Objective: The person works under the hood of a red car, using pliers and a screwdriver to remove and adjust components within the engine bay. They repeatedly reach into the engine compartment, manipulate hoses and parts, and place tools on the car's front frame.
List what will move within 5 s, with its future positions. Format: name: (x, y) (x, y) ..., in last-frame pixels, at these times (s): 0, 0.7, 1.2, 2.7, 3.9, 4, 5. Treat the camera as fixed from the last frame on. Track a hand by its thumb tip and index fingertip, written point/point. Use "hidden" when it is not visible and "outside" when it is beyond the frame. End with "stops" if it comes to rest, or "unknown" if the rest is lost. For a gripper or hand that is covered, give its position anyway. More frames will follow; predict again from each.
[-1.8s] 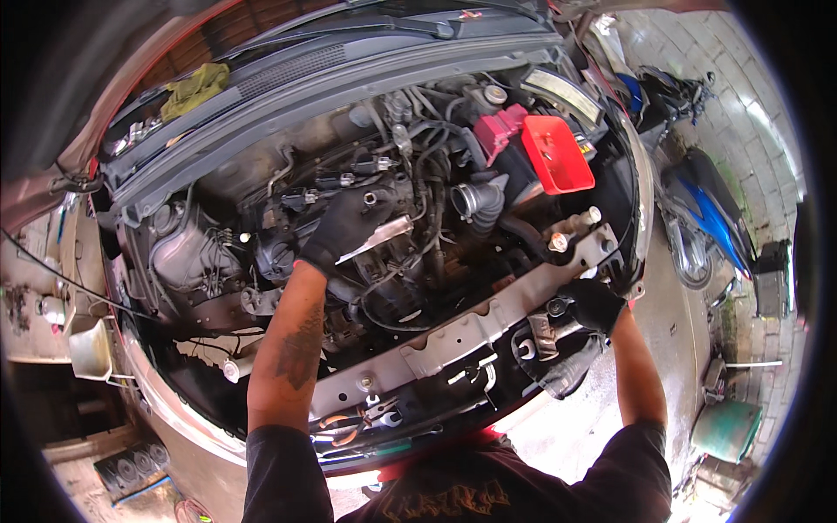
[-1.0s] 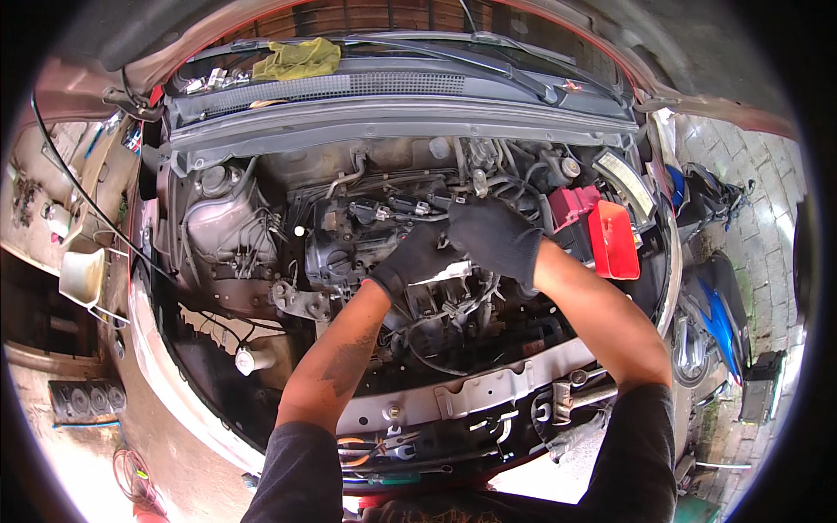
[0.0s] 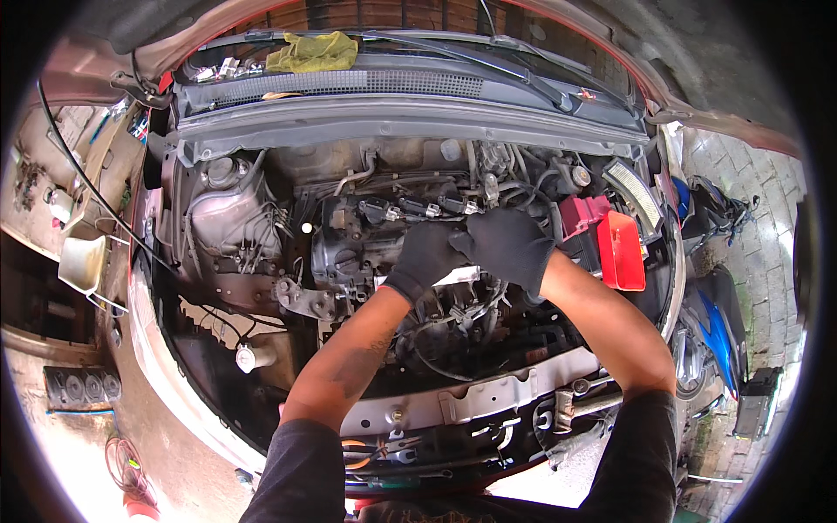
chrome socket extension bar: hidden hidden (458, 246) (463, 241) (366, 231) (374, 231) hidden
silver bolt: hidden hidden hidden hidden (454, 233) (472, 218) (397, 62)
left hand: (468, 255)/(467, 239) (469, 257)/(469, 243) (476, 252)/(468, 236) (482, 252)/(461, 247) (393, 243)/(386, 242) (395, 246)/(387, 242) (429, 254)/(413, 230)
right hand: (475, 248)/(480, 244) (478, 244)/(478, 242) (467, 257)/(473, 245) (473, 269)/(468, 255) (455, 234)/(464, 236) (461, 222)/(469, 225) (406, 252)/(428, 245)

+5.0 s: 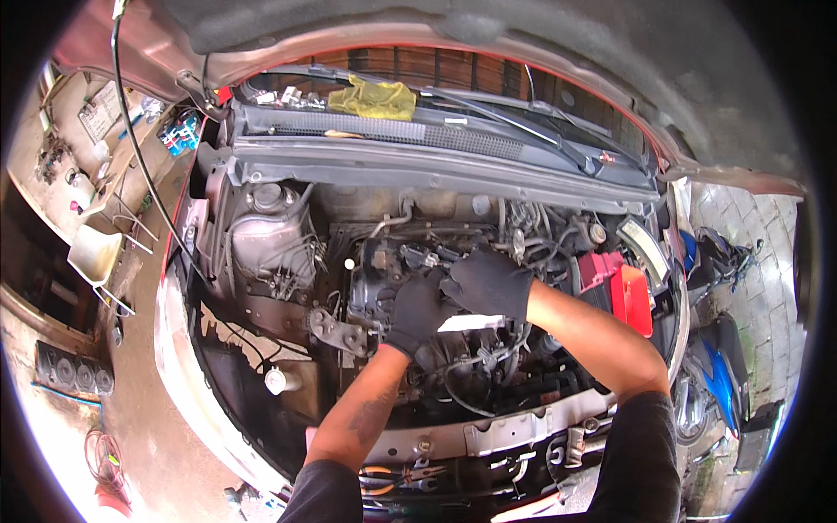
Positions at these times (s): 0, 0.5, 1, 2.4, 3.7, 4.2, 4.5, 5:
left hand: (463, 299)/(450, 276) (453, 304)/(448, 290) (455, 308)/(452, 290) (456, 315)/(451, 295) (450, 312)/(447, 288) (450, 307)/(442, 291) (448, 311)/(443, 293) (449, 322)/(429, 317)
right hand: (447, 295)/(466, 291) (452, 299)/(457, 297) (447, 311)/(450, 301) (456, 304)/(458, 302) (447, 311)/(449, 302) (457, 303)/(454, 301) (448, 305)/(451, 304) (456, 311)/(461, 307)

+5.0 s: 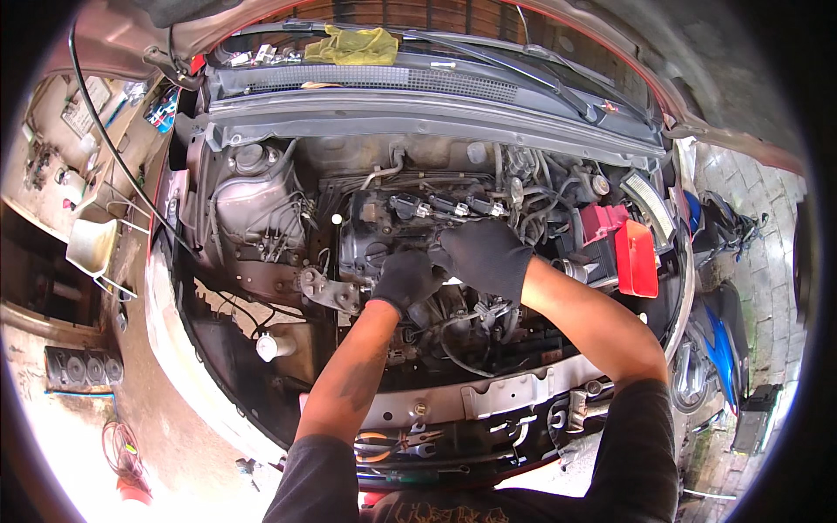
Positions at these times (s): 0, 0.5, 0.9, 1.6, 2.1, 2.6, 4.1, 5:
chrome socket extension bar: hidden (443, 261) (512, 270) (459, 436) (471, 421) (457, 421) (597, 354) (611, 356)
left hand: (447, 276)/(427, 271) (451, 273)/(427, 256) (434, 268)/(434, 256) (427, 255)/(417, 250) (428, 183)/(423, 178) (418, 138)/(419, 109) (272, 508)/(267, 506) (277, 506)/(274, 505)
right hand: (452, 264)/(458, 260) (455, 257)/(464, 252) (575, 302)/(564, 283) (477, 457)/(479, 434) (491, 436)/(494, 419) (475, 449)/(474, 436) (617, 368)/(615, 364) (627, 354)/(625, 359)

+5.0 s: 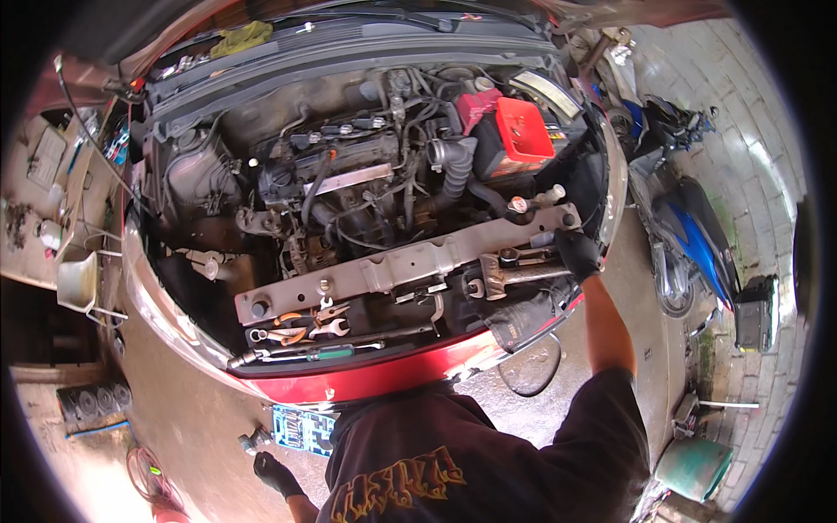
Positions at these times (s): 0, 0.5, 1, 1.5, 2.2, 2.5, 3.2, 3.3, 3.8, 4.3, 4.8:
intake manifold with silver metal rail: (349, 179) (349, 179) (349, 179) (355, 187) (352, 190) (349, 186) (346, 178) (343, 167) (353, 162) (349, 160) (344, 166)
black rubber breather hose: (313, 191) (313, 191) (302, 180) (308, 175) (308, 175) (303, 169) (298, 150) hidden hidden hidden hidden
left hand: (261, 451)/(261, 453) (279, 281)/(272, 261) (350, 193)/(338, 171) (339, 195)/(339, 181) (340, 202)/(336, 183) (334, 188)/(335, 175) (329, 194)/(325, 177) (329, 185)/(324, 165) (347, 174)/(335, 126) (344, 152)/(346, 149) (334, 148)/(335, 143)
right hand: (558, 231)/(562, 241) (537, 232)/(545, 225) (405, 312)/(407, 287) (373, 191)/(369, 173) (369, 192)/(364, 181) (368, 191)/(364, 179) (370, 179)/(367, 167) (370, 169)/(369, 161) (383, 172)/(381, 149) (359, 170)/(363, 144) (401, 167)/(405, 163)

